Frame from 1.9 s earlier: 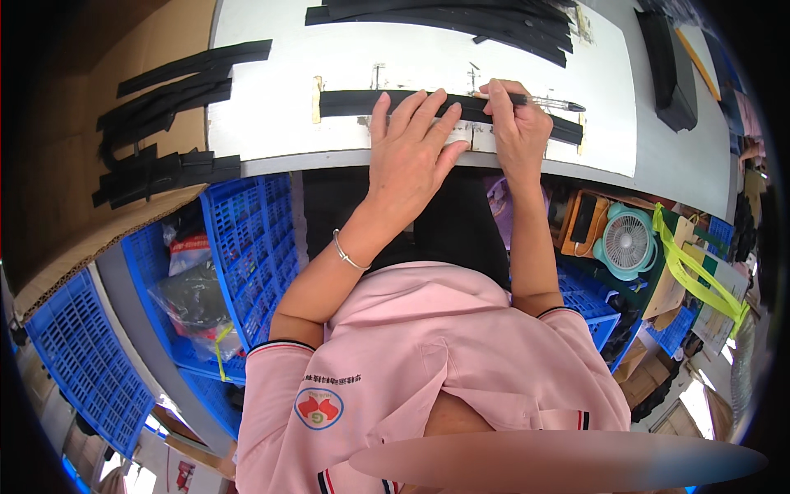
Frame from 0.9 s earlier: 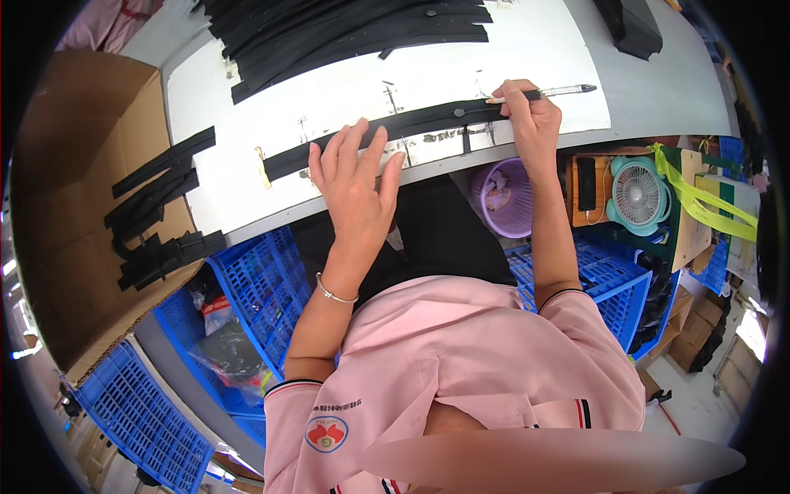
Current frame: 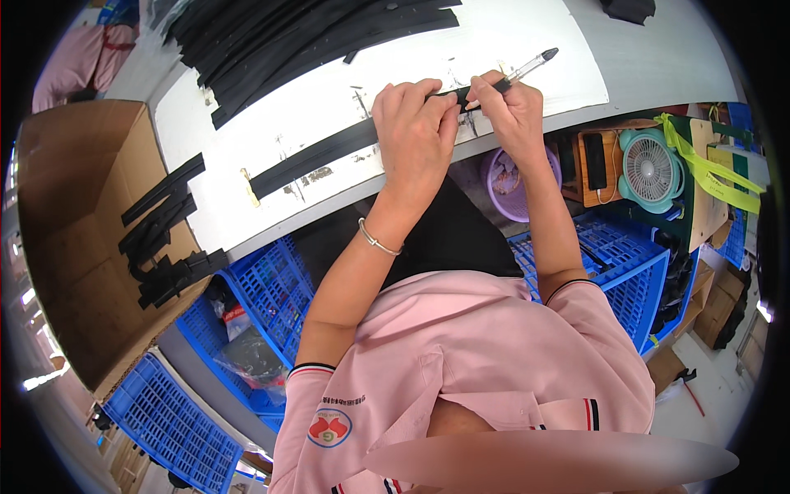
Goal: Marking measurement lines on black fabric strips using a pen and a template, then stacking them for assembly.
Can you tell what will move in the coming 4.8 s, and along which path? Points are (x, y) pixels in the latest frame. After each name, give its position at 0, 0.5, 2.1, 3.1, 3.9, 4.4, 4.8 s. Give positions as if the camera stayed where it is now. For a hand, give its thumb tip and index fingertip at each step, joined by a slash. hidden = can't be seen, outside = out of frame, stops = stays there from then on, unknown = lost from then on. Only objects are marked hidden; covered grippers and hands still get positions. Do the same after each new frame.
clear pen with black grip: (512, 77) (529, 83) (528, 105) (532, 147) (335, 118) stops
black zipper strip: (162, 188) (162, 188) (313, 152) (365, 131) stops
left hand: (455, 111)/(450, 104) (442, 137)/(432, 103) (403, 120)/(398, 113) (322, 190)/(288, 165) (331, 185)/(290, 164) stops
right hand: (472, 83)/(470, 94) (493, 82)/(484, 95) (485, 71)/(476, 62) (511, 105)/(505, 85) (296, 142)/(310, 143) (301, 150)/(309, 152) (306, 155)/(314, 158)

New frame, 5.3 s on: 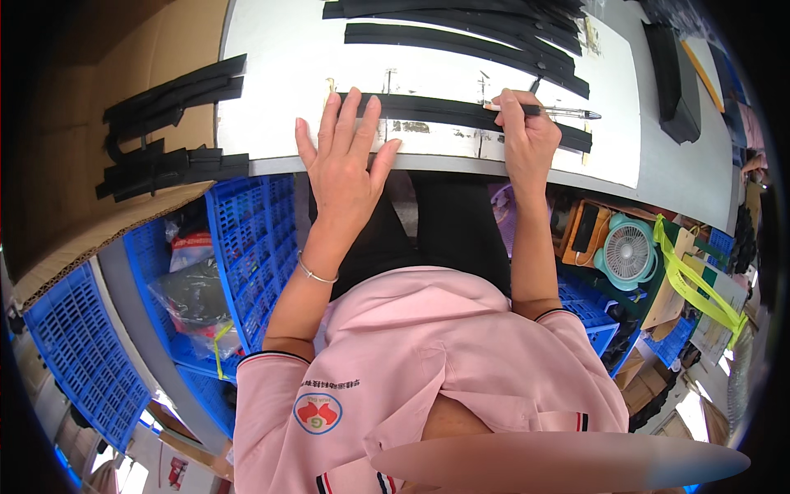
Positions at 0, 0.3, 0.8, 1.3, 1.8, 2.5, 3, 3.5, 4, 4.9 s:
clear pen with black grip: (543, 110) (542, 110) (534, 109) (582, 134) (595, 131) (587, 132) (588, 130) (615, 153) (613, 151) (542, 189)
black zipper strip: (467, 114) (467, 114) (467, 114) (467, 114) (467, 114) (467, 114) (467, 114) (457, 37) (464, 53) (464, 53)
black zipper strip: hidden hidden hidden hidden hidden hidden hidden hidden (169, 94) (445, 107)
left hand: (395, 146)/(376, 103) (466, 158)/(458, 103) (467, 159)/(461, 118) (460, 157)/(460, 120) (508, 143)/(512, 120) (533, 139)/(535, 133) (532, 142)/(540, 129) (511, 74)/(515, 47) (201, 87)/(200, 72) (473, 150)/(466, 97)
right hand: (506, 94)/(494, 98) (502, 94)/(492, 100) (494, 102)/(487, 109) (549, 120)/(535, 124) (569, 113)/(557, 120) (560, 123)/(552, 131) (556, 125)/(548, 133) (599, 125)/(586, 112) (590, 118)/(580, 108) (531, 158)/(551, 138)

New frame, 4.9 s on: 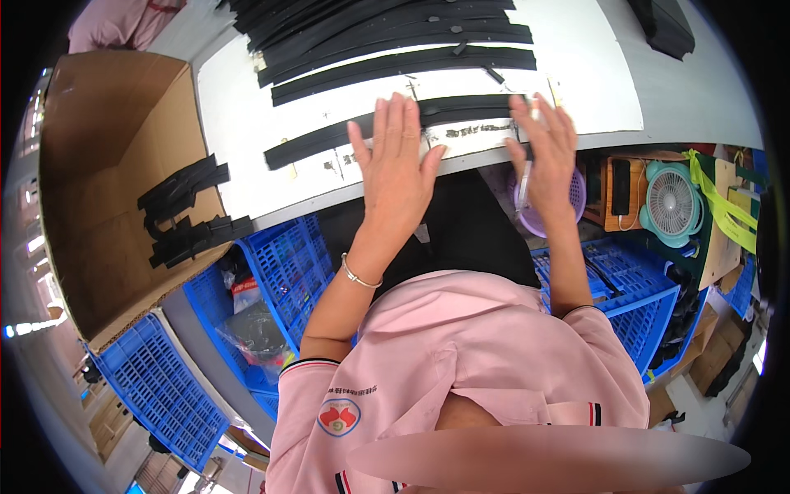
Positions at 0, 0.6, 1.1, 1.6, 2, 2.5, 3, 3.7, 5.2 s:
clear pen with black grip: (527, 167) (574, 152) (388, 98) (384, 105) (380, 106) (483, 82) (474, 81) (462, 87) (558, 88)
black zipper strip: (395, 121) (418, 117) (412, 119) stops
left hand: (440, 151)/(411, 104) (365, 169)/(330, 135) (377, 167)/(336, 135) (380, 166)/(336, 138) (378, 165)/(336, 137) (374, 167)/(334, 140) (407, 152)/(385, 119) (415, 130)/(412, 121) (498, 113)/(497, 106)
right hand: (508, 136)/(516, 109) (558, 118)/(558, 101) (349, 115)/(353, 116) (343, 119)/(355, 124) (347, 133)/(356, 138) (441, 85)/(440, 91) (429, 88)/(435, 94) (431, 103)/(437, 110) (521, 90)/(518, 102)

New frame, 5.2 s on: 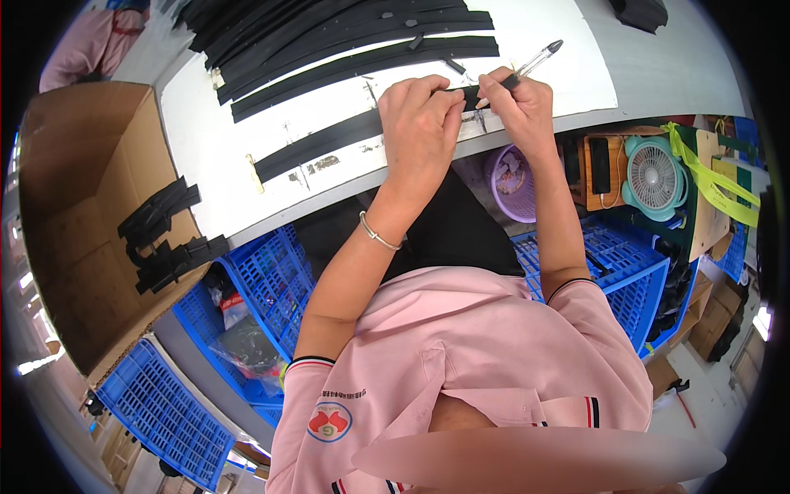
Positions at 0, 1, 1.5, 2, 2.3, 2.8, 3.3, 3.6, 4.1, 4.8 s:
clear pen with black grip: (521, 73) (552, 68) (549, 68) (548, 70) (541, 69) (533, 68) (550, 82) (474, 164) (535, 141) (534, 140)
black zipper strip: hidden hidden (156, 207) (167, 189) (179, 174) (225, 163) (313, 163) (318, 144) (383, 123) (390, 118)
black zipper strip: hidden hidden hidden hidden (147, 201) (180, 178) stops
left hand: (460, 105)/(459, 98) (191, 184)/(185, 164) (180, 207)/(168, 188) (176, 182)/(166, 180) (183, 182)/(174, 180) (251, 127)/(242, 118) (376, 158)/(383, 132) (408, 133)/(399, 97) (306, 153)/(280, 133) (337, 181)/(299, 152)
right hand: (482, 79)/(480, 91) (516, 59)/(505, 68) (509, 61)/(499, 67) (508, 62)/(500, 69) (503, 63)/(494, 65) (489, 66)/(484, 71) (505, 60)/(496, 49) (445, 119)/(450, 101) (513, 112)/(516, 93) (515, 110)/(513, 90)

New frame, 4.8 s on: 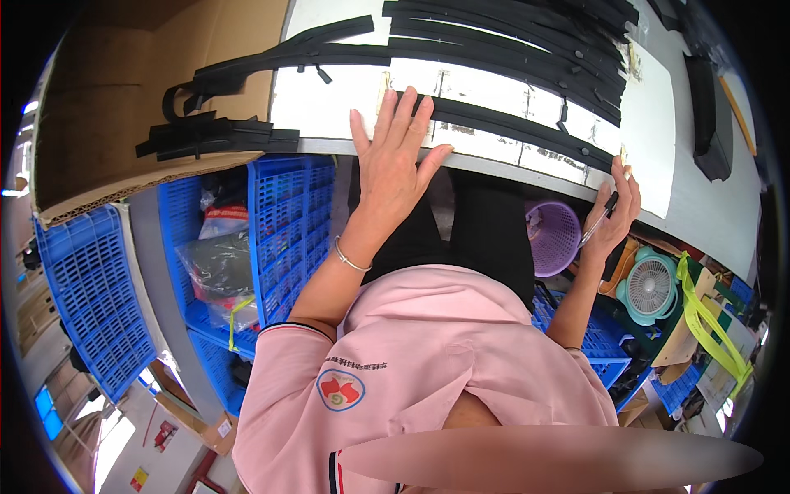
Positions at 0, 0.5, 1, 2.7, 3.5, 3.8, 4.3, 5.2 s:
clear pen with black grip: (607, 210) (504, 96) (504, 99) (575, 122) (580, 127) (581, 127) (582, 124) (593, 158)
left hand: (445, 148)/(430, 102) (454, 150)/(431, 100) (454, 151)/(429, 98) (448, 147)/(424, 99) (505, 169)/(506, 129) stops
right hand: (605, 181)/(613, 166) (469, 89)/(460, 95) (462, 90)/(461, 104) (535, 102)/(526, 107) (540, 107)/(538, 113) (549, 112)/(540, 115) (547, 108)/(538, 112) (554, 128)/(552, 117)

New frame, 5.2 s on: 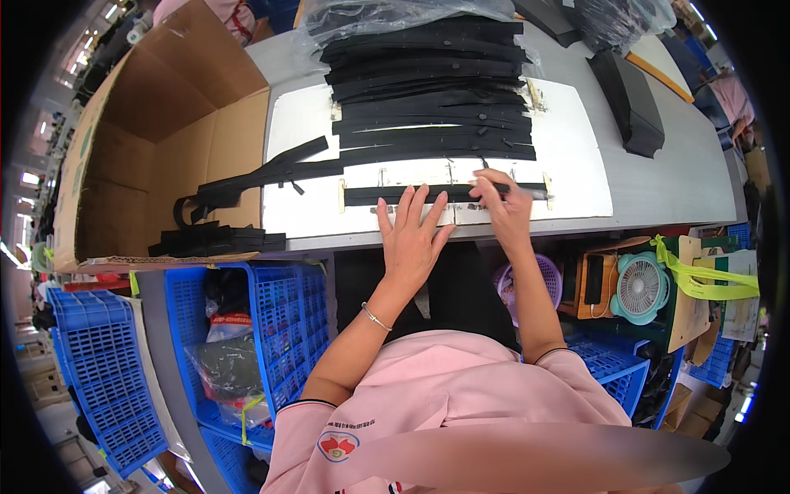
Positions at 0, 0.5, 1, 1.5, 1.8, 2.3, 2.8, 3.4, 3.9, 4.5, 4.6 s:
clear pen with black grip: (518, 191) (535, 227) (543, 222) (551, 180) (548, 183) (544, 182) (559, 190) (548, 188) (500, 228) (552, 230) (554, 228)
black zipper strip: (447, 194) (447, 194) (447, 194) (447, 194) (447, 194) (447, 194) (450, 149) (439, 152) stops
black zipper strip: (269, 177) (269, 177) (269, 177) (269, 177) (269, 177) (269, 177) (269, 177) (279, 175) (412, 191) (447, 186) (445, 188)
left hand: (449, 227)/(443, 195) (457, 218)/(450, 191) (505, 197)/(505, 187) (504, 198)/(505, 189) (504, 198)/(505, 189) (503, 199)/(504, 187) (478, 158)/(496, 141) (315, 171)/(306, 164) (466, 204)/(464, 186) (397, 222)/(374, 186) (393, 226)/(369, 190)
right hand: (478, 182)/(475, 174) (526, 200)/(528, 182) (525, 197)/(530, 182) (523, 176)/(518, 179) (521, 176)/(517, 181) (518, 183)/(516, 191) (540, 170)/(538, 159) (530, 168)/(529, 160) (485, 207)/(493, 184) (540, 207)/(544, 190) (544, 204)/(545, 188)

